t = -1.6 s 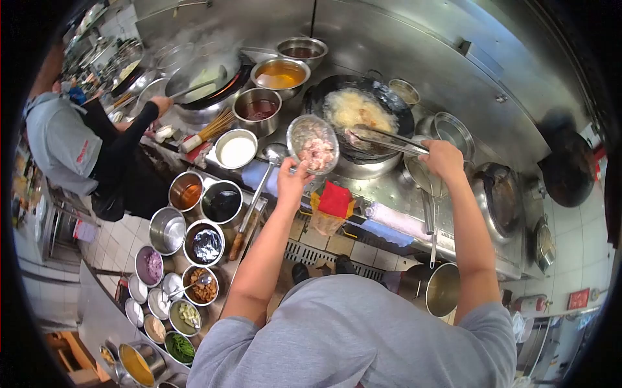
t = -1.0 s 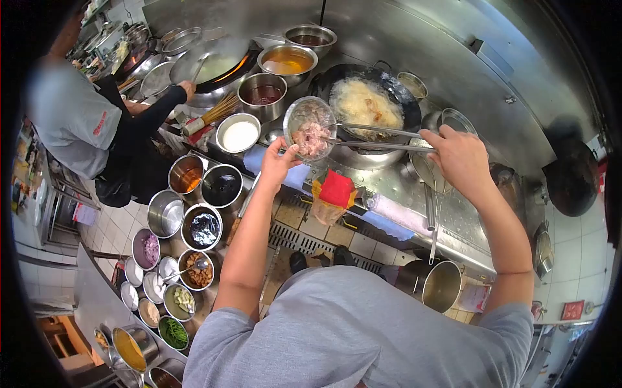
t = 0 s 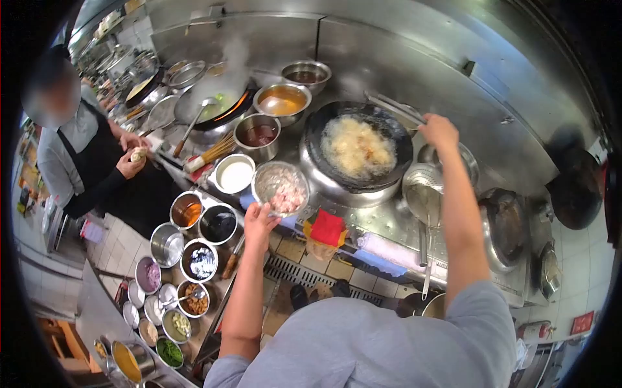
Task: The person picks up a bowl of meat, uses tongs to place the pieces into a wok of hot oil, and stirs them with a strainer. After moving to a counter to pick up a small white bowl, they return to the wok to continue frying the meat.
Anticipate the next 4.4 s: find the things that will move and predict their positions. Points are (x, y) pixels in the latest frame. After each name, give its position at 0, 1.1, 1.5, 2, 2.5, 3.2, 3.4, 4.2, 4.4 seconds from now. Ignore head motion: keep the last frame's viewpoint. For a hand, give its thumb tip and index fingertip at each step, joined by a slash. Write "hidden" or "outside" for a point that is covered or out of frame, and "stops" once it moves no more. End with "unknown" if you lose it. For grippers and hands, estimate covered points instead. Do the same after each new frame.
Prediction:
small steel meat bowl: (281, 188) (319, 149) (315, 153) (308, 157) (315, 162) (303, 176) (293, 174) stops
long metal tongs: (398, 110) (395, 150) (394, 151) (396, 161) (385, 165) (423, 135) (401, 115) (385, 129) (365, 136)
raw meat piece: hidden hidden hidden hidden hidden hidden hidden (327, 103) (332, 123)
left hand: (268, 202)/(267, 206) (311, 169)/(308, 172) (307, 172)/(304, 178) (299, 176)/(296, 181) (309, 186)/(304, 191) (293, 193)/(290, 197) (287, 195)/(285, 198) (292, 192)/(292, 194) (289, 194)/(287, 197)
right hand: (424, 128)/(428, 119) (441, 174)/(440, 157) (442, 179)/(441, 162) (442, 185)/(440, 166) (432, 185)/(430, 164) (437, 154)/(442, 148) (441, 142)/(445, 130) (425, 155)/(428, 140) (391, 152)/(397, 144)

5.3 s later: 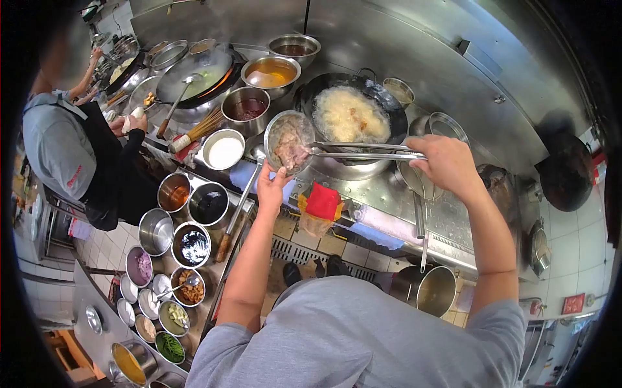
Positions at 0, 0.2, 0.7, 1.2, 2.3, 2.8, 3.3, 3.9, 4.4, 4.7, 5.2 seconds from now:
small steel meat bowl: (290, 143) (280, 146) (276, 148) (284, 140) (293, 133) (293, 146) (285, 147) (291, 146) (327, 133) (338, 145) (300, 140)
long metal tongs: (367, 151) (390, 124) (363, 99) (348, 153) (385, 140) (391, 133) (380, 137) (362, 148) (441, 117) (415, 104) (412, 92)
raw meat piece: (302, 151) (317, 107) hidden hidden hidden hidden hidden hidden hidden hidden hidden
raw meat piece: hidden hidden hidden hidden hidden (305, 123) (329, 129) hidden hidden hidden hidden
raw meat piece: hidden hidden hidden hidden hidden hidden hidden hidden (363, 86) (385, 85) hidden
left hand: (285, 169)/(281, 171) (276, 169)/(274, 173) (269, 169)/(268, 173) (280, 170)/(274, 176) (288, 156)/(285, 160) (283, 167)/(281, 171) (272, 165)/(270, 169) (275, 168)/(271, 172) (310, 151)/(306, 154) (319, 159)/(312, 162) (285, 162)/(283, 165)
right hand: (416, 164)/(414, 146) (440, 149)/(440, 134) (395, 120)/(400, 108) (394, 168)/(393, 148) (432, 167)/(432, 147) (449, 159)/(447, 139) (415, 153)/(416, 139) (420, 161)/(414, 136) (485, 149)/(485, 130) (436, 124)/(440, 117) (446, 121)/(448, 108)

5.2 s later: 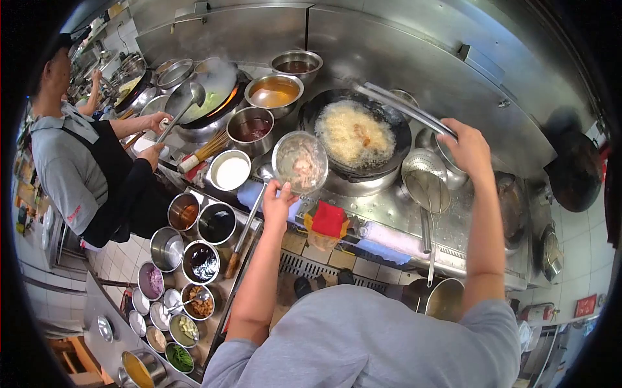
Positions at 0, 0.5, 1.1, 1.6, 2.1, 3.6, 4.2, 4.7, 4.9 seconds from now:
small steel meat bowl: (300, 162) (328, 157) (297, 210) (261, 376) outside hidden hidden hidden hidden
long metal tongs: (408, 109) (395, 186) (432, 146) (410, 172) (348, 181) (476, 224) (464, 281) (414, 335) (412, 312)
left hand: (287, 184)/(285, 187) (314, 178)/(307, 182) (283, 230)/(280, 233) outside/(274, 387) outside (320, 295)/(318, 293) (351, 270)/(355, 254) (349, 281)/(349, 270) (323, 303)/(320, 295)
right hand: (444, 137)/(446, 122) (435, 211)/(439, 191) (442, 164)/(448, 158) (414, 179)/(398, 179) (378, 201)/(358, 206) (476, 251)/(481, 246) (450, 312)/(459, 302) (412, 365)/(418, 355) (415, 333)/(416, 329)

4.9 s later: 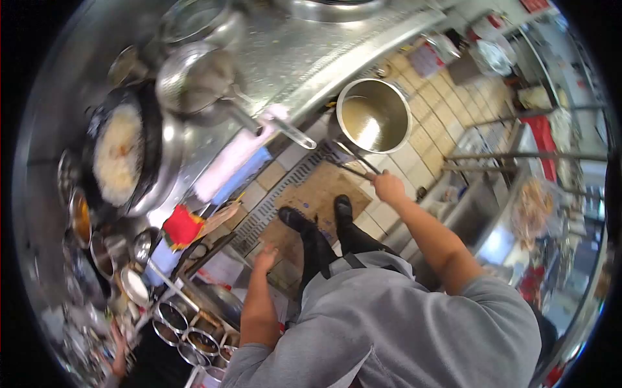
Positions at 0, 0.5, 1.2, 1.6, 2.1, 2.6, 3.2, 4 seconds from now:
long metal tongs: (350, 162) (330, 192) hidden hidden hidden hidden hidden hidden
long-handled wire mesh strainer: (210, 82) (211, 78) (110, 138) (94, 165) (104, 133) (110, 144) (107, 138) (127, 140)
golden fried food block: hidden hidden hidden hidden hidden hidden (106, 182) (97, 199)
left hand: (277, 251)/(272, 246) (275, 287)/(274, 283) (242, 278)/(243, 272) (259, 297)/(259, 289) (262, 286)/(259, 282) (263, 282)/(260, 278) (270, 288)/(266, 283) (274, 293)/(270, 289)
right hand: (373, 182)/(371, 176) (313, 130)/(309, 130) (180, 182)/(174, 169) (131, 207)/(131, 207) (144, 158)/(143, 153) (151, 150)/(152, 145) (152, 143)/(155, 148) (162, 138)/(160, 138)

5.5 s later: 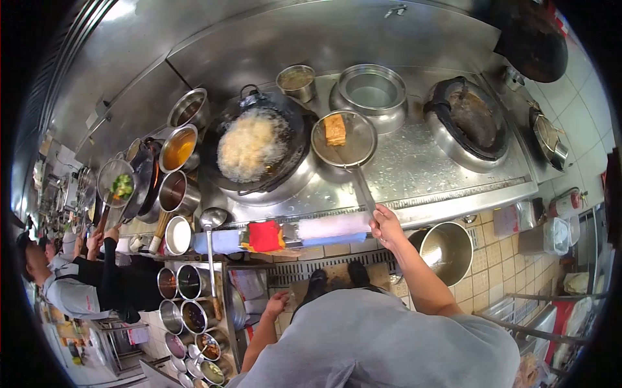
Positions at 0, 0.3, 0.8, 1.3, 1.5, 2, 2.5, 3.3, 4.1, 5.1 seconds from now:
long-handled wire mesh strainer: (344, 139) (337, 141) (372, 142) outside outside outside (510, 312) (260, 111) (235, 156) (227, 157)
golden fried food block: (334, 130) (337, 138) (362, 124) (482, 365) outside outside outside hidden hidden hidden
left hand: (288, 297)/(288, 292) (273, 293)/(275, 290) (271, 285)/(274, 280) (333, 309)/(335, 308) (352, 321)/(355, 319) (337, 313)/(340, 310) (292, 288)/(293, 286) (274, 304)/(276, 303) (280, 328)/(279, 326) (272, 341)/(273, 337)
right hand: (376, 212)/(371, 208) (352, 215)/(355, 209) (347, 239)/(348, 232) outside outside outside outside (303, 152)/(304, 157) (287, 177)/(288, 182) (296, 190)/(295, 179)

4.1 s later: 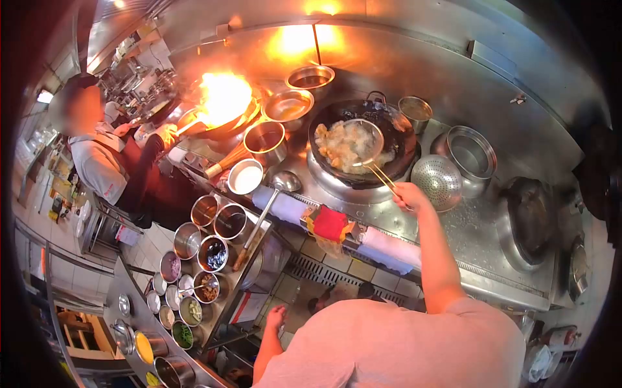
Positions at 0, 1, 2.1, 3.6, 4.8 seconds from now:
long-handled wire mesh strainer: (358, 143) (355, 139) (347, 122) (340, 117) (391, 116)
left hand: (285, 309)/(284, 307) (267, 316)/(269, 314) (262, 316)/(264, 314) (264, 321)/(266, 318) (284, 325)/(285, 321)
right hand: (390, 186)/(389, 189) (398, 199)/(399, 191) (377, 190)/(378, 189) (368, 182)/(369, 176) (423, 174)/(423, 167)

